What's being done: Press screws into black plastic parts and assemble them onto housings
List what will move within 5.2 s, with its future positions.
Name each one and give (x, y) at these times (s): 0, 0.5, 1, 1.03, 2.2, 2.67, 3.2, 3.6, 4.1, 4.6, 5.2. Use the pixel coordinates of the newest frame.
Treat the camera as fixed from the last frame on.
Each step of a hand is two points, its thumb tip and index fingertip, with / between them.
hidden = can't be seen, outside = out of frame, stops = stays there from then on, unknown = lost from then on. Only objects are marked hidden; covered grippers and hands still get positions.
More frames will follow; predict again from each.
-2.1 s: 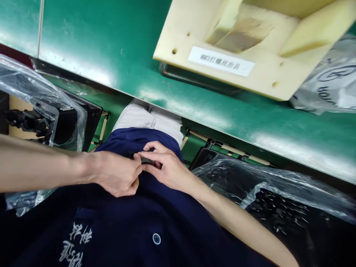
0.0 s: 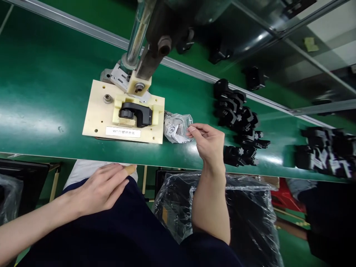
tiny metal fastener: hidden hidden hidden hidden hidden hidden hidden (178, 142) (132, 149) (130, 93) (130, 92)
left hand: (125, 179)/(137, 169) (145, 160)/(153, 156) (134, 160)/(143, 156) (134, 161)/(142, 157) (125, 162)/(134, 157) (145, 158)/(149, 161) (140, 157)/(145, 158) (143, 157)/(148, 156) (132, 146)/(130, 135) (124, 87)/(123, 58) (132, 92)/(134, 57)
right hand: (188, 126)/(187, 126) (196, 128)/(186, 128) unknown

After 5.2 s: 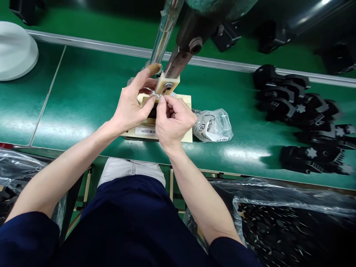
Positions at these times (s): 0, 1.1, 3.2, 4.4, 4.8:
left hand: (161, 95)/(161, 65) (160, 94)/(165, 59) (93, 129)/(92, 120) unknown
right hand: (162, 95)/(155, 98) (168, 92)/(162, 101) unknown

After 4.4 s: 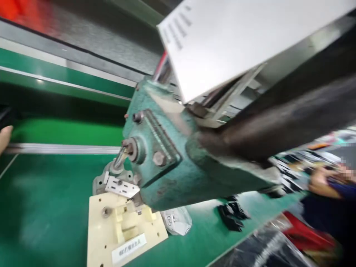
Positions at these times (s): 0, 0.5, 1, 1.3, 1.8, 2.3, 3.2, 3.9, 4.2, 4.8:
black Bosch housing: hidden hidden outside (35, 251) outside outside outside outside outside outside

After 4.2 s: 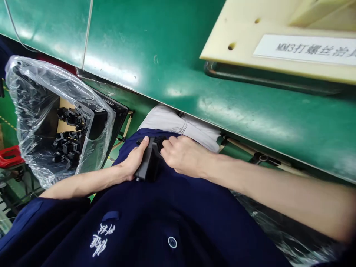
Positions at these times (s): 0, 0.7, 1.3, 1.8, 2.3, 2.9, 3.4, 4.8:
black curved plastic bracket: (160, 146) (162, 146) (166, 154) (173, 145) (165, 150) (160, 155) (174, 157) (188, 151)
black Bosch housing: (147, 159) (148, 148) (149, 137) (149, 150) (146, 142) (142, 148) (139, 143) (148, 165)
right hand: (169, 150)/(172, 153) (160, 151)/(167, 154) (156, 153)/(168, 162) (172, 149)/(178, 154) (155, 159)/(159, 143) (161, 167)/(162, 160) (166, 165)/(168, 152) (176, 159)/(167, 153)

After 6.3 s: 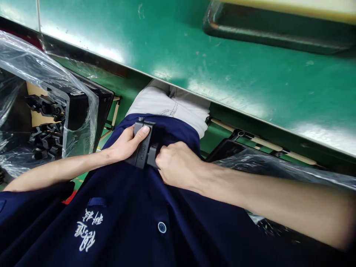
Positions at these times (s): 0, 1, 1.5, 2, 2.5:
black curved plastic bracket: (154, 156) (163, 141) (151, 138) (154, 144) (178, 108)
black Bosch housing: (140, 145) (140, 146) (135, 150) (139, 139) (147, 120)
left hand: (151, 125)/(145, 137) (153, 121)/(146, 143) (146, 119)/(146, 139) (144, 118)/(139, 135) (144, 105)/(152, 105)
right hand: (162, 162)/(166, 164) (160, 146)/(169, 144) (165, 137)/(167, 144) (151, 150)/(160, 148) (158, 143)/(157, 119)

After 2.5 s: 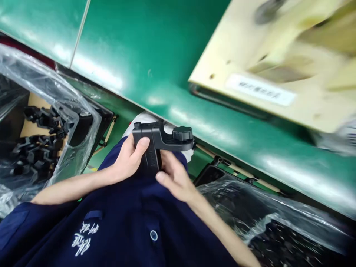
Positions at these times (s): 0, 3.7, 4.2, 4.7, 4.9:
black curved plastic bracket: hidden hidden (53, 105) (98, 131) (155, 149)
left hand: (148, 136)/(151, 134) (56, 93)/(56, 83) (53, 99)/(53, 100) (92, 126)/(94, 107) (152, 147)/(160, 123)

